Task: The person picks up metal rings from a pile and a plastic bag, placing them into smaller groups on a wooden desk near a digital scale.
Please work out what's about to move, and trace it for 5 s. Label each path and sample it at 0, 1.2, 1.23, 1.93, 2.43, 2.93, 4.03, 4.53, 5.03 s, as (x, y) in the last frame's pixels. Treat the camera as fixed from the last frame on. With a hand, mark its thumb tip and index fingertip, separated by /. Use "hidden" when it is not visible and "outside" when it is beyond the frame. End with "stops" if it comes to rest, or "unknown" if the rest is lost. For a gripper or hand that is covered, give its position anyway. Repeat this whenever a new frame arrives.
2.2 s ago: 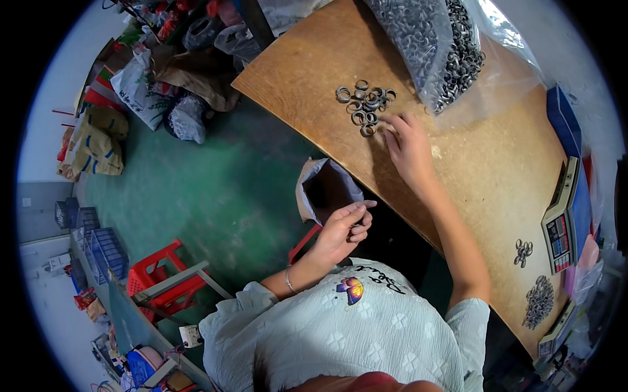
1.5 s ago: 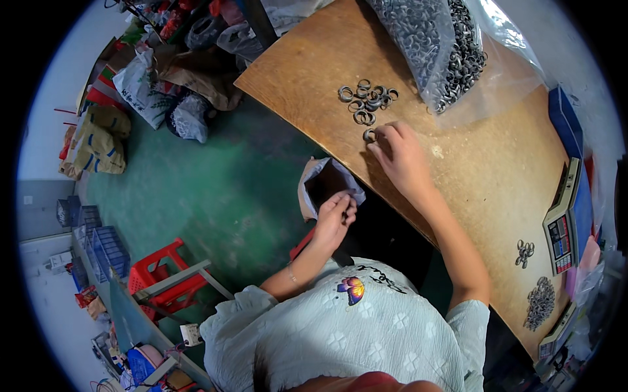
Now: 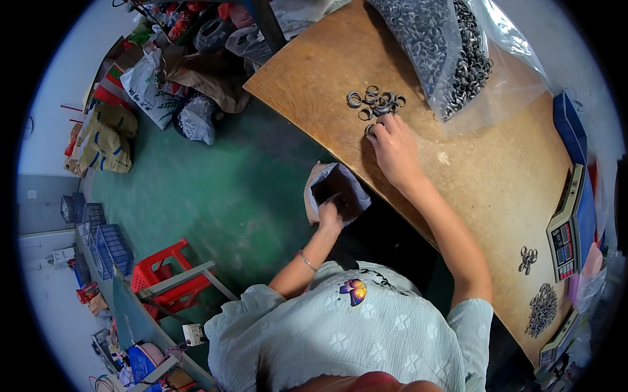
metal ring: (399, 100) (399, 100) (399, 100) (399, 100) (399, 100) (399, 100) (399, 100) (403, 137) (368, 214)
left hand: (336, 195)/(341, 189) (351, 199)/(362, 194) (350, 199)/(360, 192) (364, 202)/(374, 195) (358, 192)/(370, 192) (332, 197)/(334, 191) (353, 203)/(362, 200) (341, 201)/(347, 192) (366, 206)/(376, 201)
right hand: (370, 138)/(375, 132) (385, 135)/(389, 128) (389, 124)/(394, 118) (387, 138)/(387, 133) (374, 193)/(375, 187) (389, 122)/(392, 116) (400, 118)/(401, 106) (397, 142)/(405, 138) (400, 101)/(399, 97)

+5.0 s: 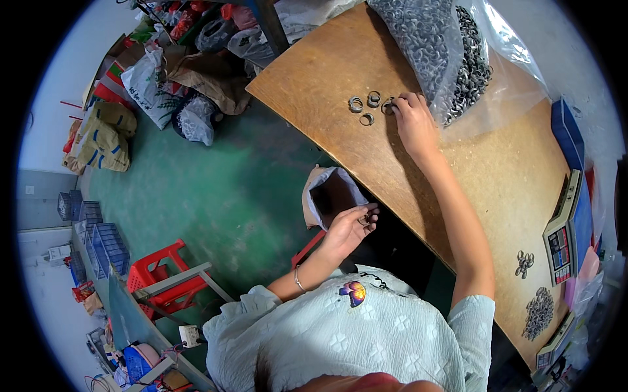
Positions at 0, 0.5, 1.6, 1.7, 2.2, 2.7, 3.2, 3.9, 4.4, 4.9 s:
metal ring: (366, 120) (366, 120) (366, 120) (366, 120) (359, 197) (353, 209) hidden hidden hidden hidden
metal ring: (389, 106) (363, 202) hidden hidden hidden hidden hidden hidden hidden hidden
metal ring: (387, 110) (387, 110) (371, 184) (367, 189) (347, 210) (351, 212) hidden hidden hidden hidden
metal ring: (374, 97) (374, 97) (374, 97) (374, 97) (374, 97) (374, 97) (385, 113) (348, 215) (344, 206) (336, 208)
metal ring: (373, 103) (373, 103) (373, 103) (373, 103) (373, 103) (373, 103) (373, 103) (357, 148) (346, 204) (336, 203)
metal ring: (355, 103) (355, 103) (355, 103) (355, 103) (355, 103) (355, 103) (355, 103) (355, 103) (355, 103) (371, 117)
left hand: (364, 210)/(375, 205) (353, 204)/(363, 199) (362, 194)/(376, 189) (360, 197)/(375, 195) (343, 195)/(365, 194) (343, 200)/(354, 195) (342, 198)/(342, 189) (345, 195)/(361, 197) (339, 197)/(345, 190) (328, 197)/(346, 187)
right hand: (400, 107)/(399, 103) (376, 201)/(375, 196) (382, 181)/(380, 173) (375, 181)/(375, 174) (369, 190)/(370, 184) (389, 154)/(387, 146) (390, 116)/(389, 107) (368, 152)/(370, 146) (369, 114)/(369, 100) (372, 123)/(376, 113)

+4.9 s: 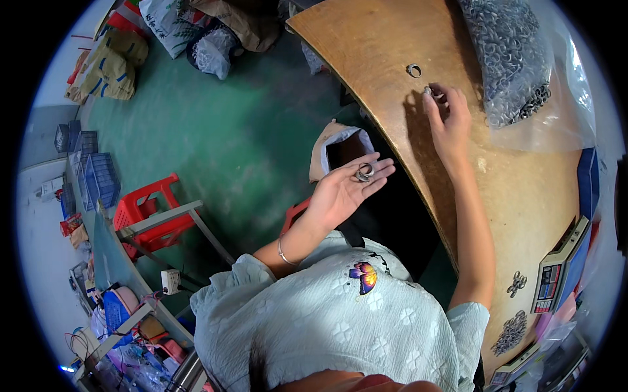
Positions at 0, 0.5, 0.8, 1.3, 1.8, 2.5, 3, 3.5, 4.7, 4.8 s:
metal ring: (362, 175) (364, 196) (364, 199) (361, 188) hidden hidden hidden hidden hidden hidden
metal ring: (366, 171) (379, 183) (381, 185) (376, 178) hidden hidden hidden hidden hidden hidden
metal ring: (430, 91) (432, 159) (421, 179) (410, 189) (392, 171) hidden hidden hidden hidden hidden
metal ring: (414, 71) (414, 71) (414, 71) (414, 71) (414, 71) (368, 178) hidden hidden hidden hidden
left hand: (356, 161)/(377, 155) (369, 179)/(396, 168) (367, 181)/(396, 169) (364, 170)/(387, 162) (362, 166)/(373, 163) (353, 166)/(369, 166) (348, 151)/(354, 151) (329, 164)/(326, 161) (384, 153)/(378, 143) (381, 158)/(374, 148)
right hand: (426, 98)/(432, 88) (441, 154)/(417, 155) (411, 188)/(413, 168) (398, 201)/(408, 177) (389, 180)/(393, 166) (370, 185)/(373, 170) (410, 240)/(414, 230) (464, 302)/(463, 299) (436, 228)/(445, 227) (432, 231)/(440, 229)

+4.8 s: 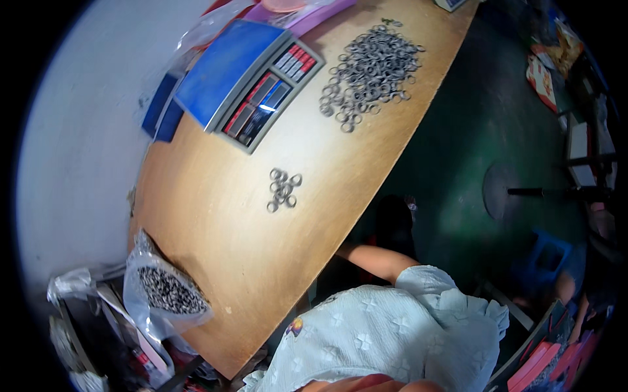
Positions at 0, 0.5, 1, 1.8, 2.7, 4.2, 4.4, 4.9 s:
brown paper bag with white lining: hidden (362, 255) (394, 202) (401, 179) (390, 186) (378, 204) stops
metal ring: hidden hidden hidden hidden hidden (370, 121) (394, 186) (397, 195)
left hand: (287, 306)/(285, 307) (310, 291)/(307, 295) (353, 211)/(346, 217) (380, 189)/(372, 175) (384, 197)/(381, 189) (386, 201)/(392, 200) (380, 194)/(388, 193) (367, 196)/(369, 193)
right hand: (321, 245)/(321, 231) (361, 224)/(370, 217) (398, 183)/(402, 171) (380, 202)/(379, 197) (391, 216)/(390, 211) (375, 131)/(376, 126) (396, 190)/(397, 187) (399, 197)/(397, 191)

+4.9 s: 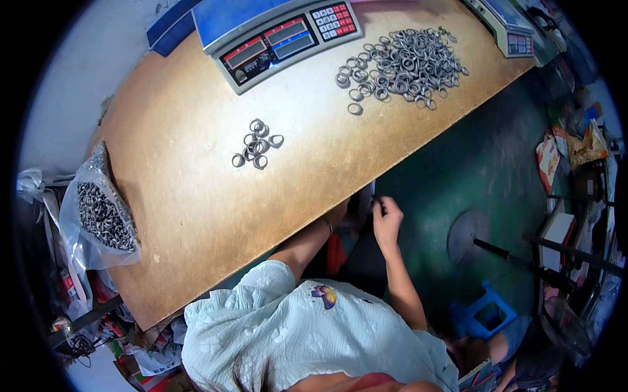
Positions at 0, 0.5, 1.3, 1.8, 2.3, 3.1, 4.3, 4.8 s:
metal ring: (354, 109) (354, 109) (396, 126) (364, 215) hidden hidden hidden hidden
metal ring: hidden hidden hidden hidden hidden hidden (407, 107) (444, 167)
left hand: (341, 188)/(343, 185) (373, 197)/(382, 189) (374, 212)/(382, 204) (363, 196)/(380, 199) (341, 186)/(346, 185) (371, 194)/(386, 190) (363, 210)/(367, 206) (369, 230)/(377, 224)
right hand: (376, 203)/(376, 196) (364, 128)/(369, 120) (391, 132)/(393, 123) (373, 217)/(375, 214) (390, 103)/(392, 95) (383, 138)/(382, 131) (402, 110)/(405, 97) (436, 158)/(438, 151)

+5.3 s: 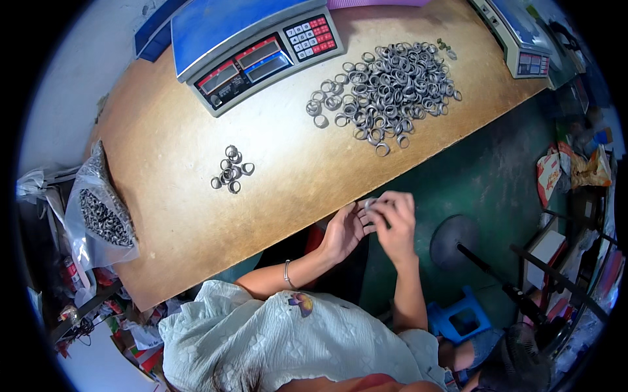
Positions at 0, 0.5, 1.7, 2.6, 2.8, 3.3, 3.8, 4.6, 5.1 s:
metal ring: (383, 149) (383, 149) (383, 149) (383, 149) (383, 149) (383, 149) (383, 149) (380, 146) (380, 227)
left hand: (360, 206)/(376, 203) (349, 223)/(355, 221) (366, 195)/(374, 195) (309, 229)/(313, 221) (316, 230)/(320, 219) (337, 225)/(338, 213) (342, 217)/(340, 206) (347, 214)/(346, 209) (377, 211)/(388, 204)
right hand: (375, 210)/(377, 204) (409, 163)/(417, 156) (382, 212)/(385, 208) (336, 319)/(342, 318) (348, 306)/(353, 305) (384, 257)/(388, 255) (407, 254)/(409, 254) (382, 136)/(389, 131) (389, 148)/(386, 138)

